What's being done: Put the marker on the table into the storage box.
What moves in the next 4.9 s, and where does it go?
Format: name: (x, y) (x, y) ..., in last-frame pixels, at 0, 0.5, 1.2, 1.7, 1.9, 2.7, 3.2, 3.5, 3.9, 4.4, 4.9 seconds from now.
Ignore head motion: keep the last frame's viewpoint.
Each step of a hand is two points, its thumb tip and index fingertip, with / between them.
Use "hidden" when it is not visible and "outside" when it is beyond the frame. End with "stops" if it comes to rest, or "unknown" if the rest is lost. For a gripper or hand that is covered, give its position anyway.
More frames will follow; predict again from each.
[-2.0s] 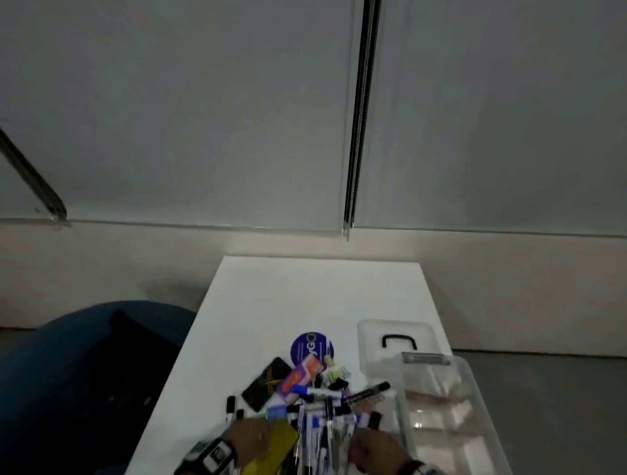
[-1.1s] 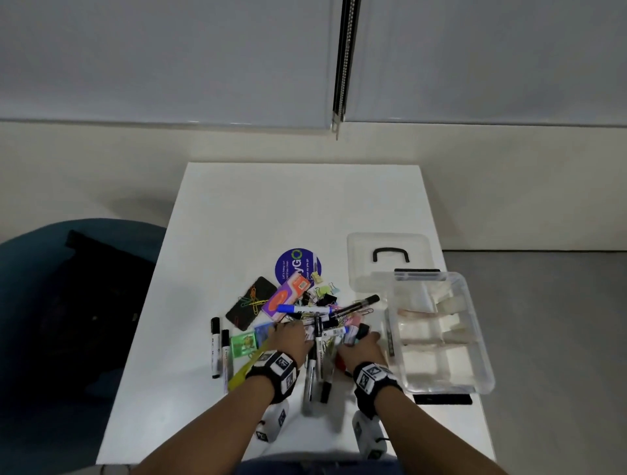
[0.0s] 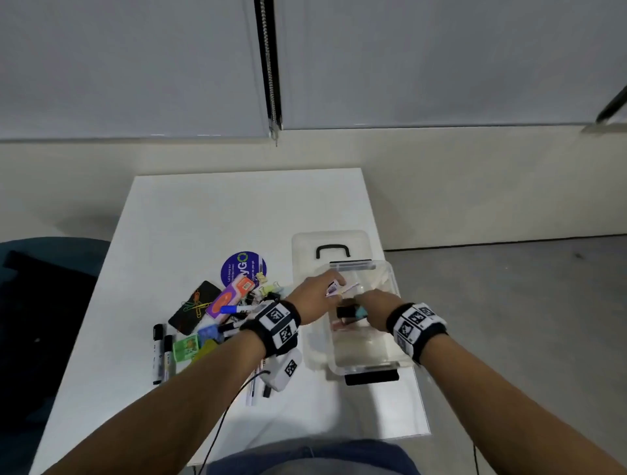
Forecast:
bunch of red, teal and black markers: (351, 311) (377, 313) (348, 315) (348, 315) (348, 315) (348, 315) hidden hidden hidden hidden hidden
slim white pen: (343, 289) (372, 307) (357, 310) (357, 310) (357, 310) hidden hidden hidden hidden hidden hidden
white marker with blue cap: hidden hidden (265, 323) (265, 323) (265, 323) (265, 323) (265, 323) (265, 323) (265, 323) (265, 323) (255, 331)
black marker: (296, 300) (296, 300) (296, 300) (296, 300) (296, 300) (296, 300) (296, 300) (296, 300) (300, 295) (293, 290) (286, 284)
dark-capped marker: hidden hidden (257, 340) (257, 340) (260, 349) (317, 282) (358, 316) hidden hidden hidden hidden
white marker with black cap: hidden hidden hidden (270, 319) (270, 321) (262, 297) (350, 295) (367, 309) (356, 307) stops
left hand: (342, 296)/(344, 286) (376, 313)/(376, 300) (238, 329)/(246, 319) (252, 335)/(253, 311) (260, 334)/(255, 311) (262, 303)/(256, 299) (344, 307)/(338, 300) (360, 310)/(363, 298) (254, 298)/(262, 291) (236, 314)/(237, 299) (232, 350)/(230, 340)
right hand: (371, 313)/(353, 306) (395, 311)/(396, 318) (275, 343)/(276, 345) (272, 340)/(286, 338) (264, 341)/(275, 349) (331, 285)/(325, 281) (380, 293)/(370, 295) (382, 273)/(371, 270) (295, 300)/(287, 295) (284, 302)/(287, 296) (277, 336)/(272, 316)

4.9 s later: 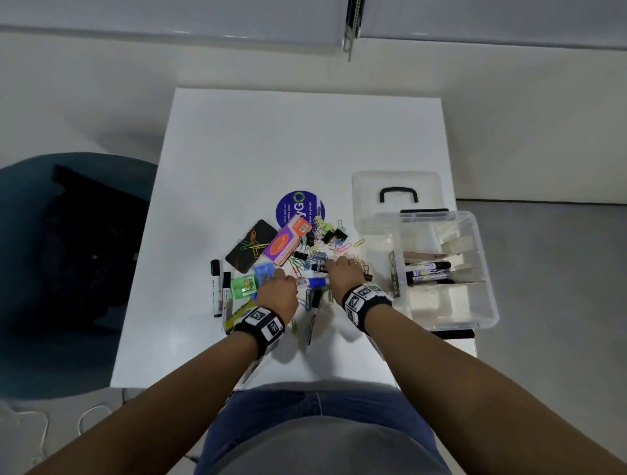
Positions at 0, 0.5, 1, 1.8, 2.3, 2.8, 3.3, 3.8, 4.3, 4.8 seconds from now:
clear plastic storage box: (444, 270) (444, 270) (444, 270) (444, 270) (444, 270) (444, 270) (444, 270) (444, 270) (444, 270) (431, 275)
white marker with black cap: (216, 288) (216, 288) (216, 288) (216, 288) (216, 281) (216, 275) (267, 250) (404, 236) (450, 269) (426, 269)
white marker with black cap: (226, 297) (226, 297) (226, 297) (226, 297) (225, 289) (223, 282) (275, 252) (411, 242) (454, 276) (425, 276)
slim white marker with black cap: (312, 316) (312, 316) (312, 316) (312, 316) (316, 307) (254, 305) (329, 254) (442, 259) hidden hidden
white marker with blue cap: hidden (313, 244) (404, 246) hidden hidden hidden hidden hidden hidden hidden
white marker with blue cap: (321, 282) (352, 236) (427, 284) hidden hidden hidden hidden hidden hidden hidden
black marker: (354, 234) (348, 227) (406, 268) hidden hidden hidden hidden hidden hidden hidden
left hand: (292, 294)/(288, 284) (316, 253)/(309, 239) (403, 265)/(391, 255) (342, 253)/(355, 252) (227, 280)/(210, 271) (226, 295)/(211, 287) (274, 260)/(273, 250) (398, 250)/(394, 244) (440, 270)/(444, 261) (393, 254)/(382, 268)
right hand: (337, 285)/(331, 264) (354, 241)/(345, 232) (429, 280)/(407, 262) (393, 272)/(391, 277) (315, 316)/(319, 310) (272, 312)/(252, 293) (327, 268)/(329, 260) (451, 257)/(449, 254) (487, 264)/(484, 248) (476, 277)/(474, 250)

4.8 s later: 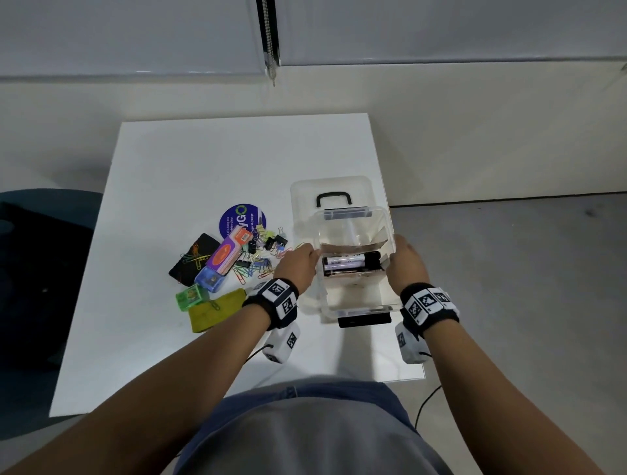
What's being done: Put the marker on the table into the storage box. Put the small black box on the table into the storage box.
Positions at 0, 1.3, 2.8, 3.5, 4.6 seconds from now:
black box-shaped eraser: (194, 260) (187, 247) (251, 289) (243, 288) (228, 293)
yellow and black box-shaped eraser: (218, 309) (236, 288) (279, 272) (276, 272) (248, 254)
left hand: (319, 249)/(312, 263) (182, 252)/(174, 246) (244, 275)/(241, 272) (230, 272)/(233, 280) (230, 264)/(230, 253)
right hand: (397, 263)/(395, 239) (236, 290)/(238, 286) (259, 275)/(275, 276) (263, 264)/(272, 273) (259, 281)/(269, 268)

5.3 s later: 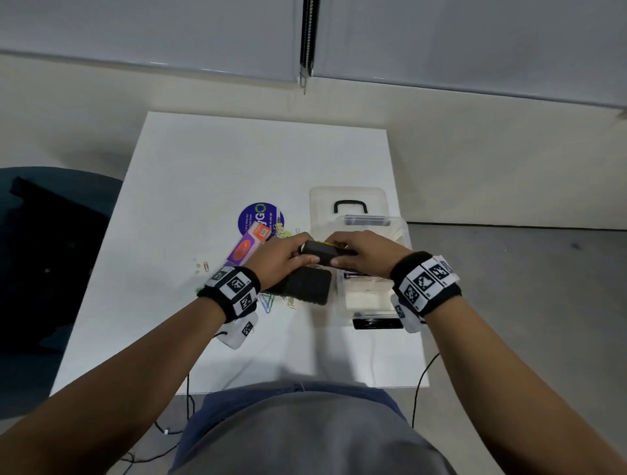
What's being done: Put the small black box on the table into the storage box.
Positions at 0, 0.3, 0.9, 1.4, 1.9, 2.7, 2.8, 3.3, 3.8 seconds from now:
black box-shaped eraser: (302, 285) (326, 292) (352, 278) (378, 283) (365, 303) hidden hidden hidden (372, 304)
yellow and black box-shaped eraser: (325, 253) (378, 287) (368, 308) (374, 313) stops
purple and orange box: (248, 244) (248, 244) (248, 244) (248, 244) (248, 244) (253, 240) (252, 240) (264, 247) (378, 269)
left hand: (316, 257)/(312, 253) (333, 247)/(330, 261) (358, 267)/(348, 266) (348, 248)/(332, 230) (342, 256)/(335, 250) (248, 263)/(238, 246) (247, 265)/(238, 245) (236, 227)/(238, 240) (348, 256)/(337, 257)
right hand: (333, 258)/(329, 253) (394, 288)/(382, 278) (374, 302)/(369, 302) (403, 279)/(388, 270) (388, 297)/(378, 296) (316, 266)/(317, 272) (298, 270)/(296, 273) (275, 251)/(270, 224) (395, 273)/(387, 262)

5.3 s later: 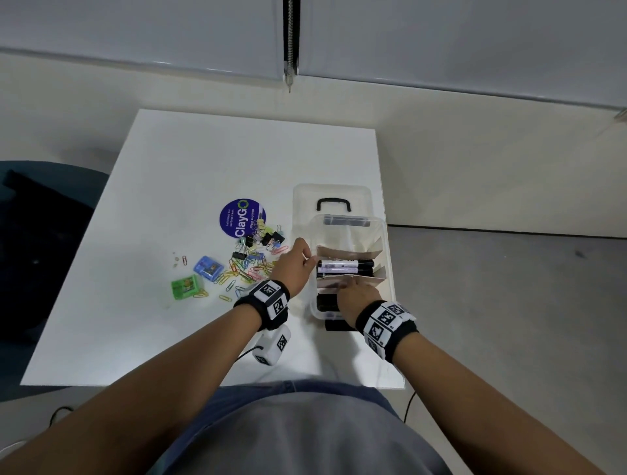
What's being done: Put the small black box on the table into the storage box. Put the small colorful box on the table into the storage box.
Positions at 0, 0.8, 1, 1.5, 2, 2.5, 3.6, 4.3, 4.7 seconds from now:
purple and orange box: (331, 302) (351, 297) (351, 297) (351, 297) hidden hidden hidden hidden hidden
small green box: hidden hidden (189, 281) (187, 270) (309, 272) (333, 297) (327, 301) stops
small blue box: (208, 268) (208, 268) (198, 268) (223, 260) (336, 282) (351, 291) (349, 300) (344, 302) (341, 304)
left hand: (316, 257)/(307, 258) (198, 268)/(190, 260) (201, 291)/(188, 269) (197, 282)/(190, 265) (314, 268)/(309, 263) (332, 286)/(333, 280) (311, 288)/(322, 280) (309, 295)/(321, 284) (314, 293)/(323, 281)
right hand: (344, 302)/(340, 286) (241, 261)/(241, 259) (207, 270)/(196, 249) (214, 271)/(226, 252) (333, 297)/(331, 265) (361, 300)/(358, 279) (355, 297)/(359, 291) (342, 299)/(354, 295) (341, 302)/(351, 296)

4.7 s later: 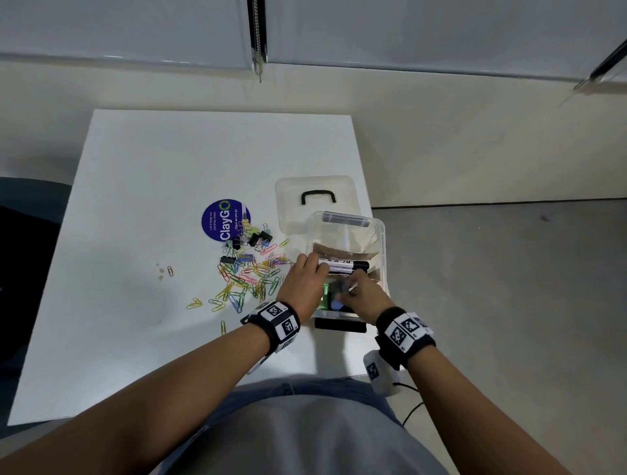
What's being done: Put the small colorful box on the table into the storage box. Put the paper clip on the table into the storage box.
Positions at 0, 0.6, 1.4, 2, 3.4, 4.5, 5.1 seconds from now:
black binder clip: (265, 237) (265, 237) hidden hidden (347, 223) hidden hidden
black binder clip: (227, 260) (227, 260) (227, 260) (228, 246) (326, 223) hidden hidden
left hand: (311, 291)/(319, 278) (310, 293)/(318, 278) (281, 243)/(280, 239) (222, 249)/(226, 242) (323, 227)/(324, 222) (223, 251)/(225, 242) (227, 219)/(225, 219)
right hand: (339, 297)/(348, 290) (350, 297)/(354, 287) (304, 255)/(305, 252) (253, 241)/(256, 231) (341, 236)/(334, 222) (261, 245)/(268, 235) (268, 238)/(263, 222)

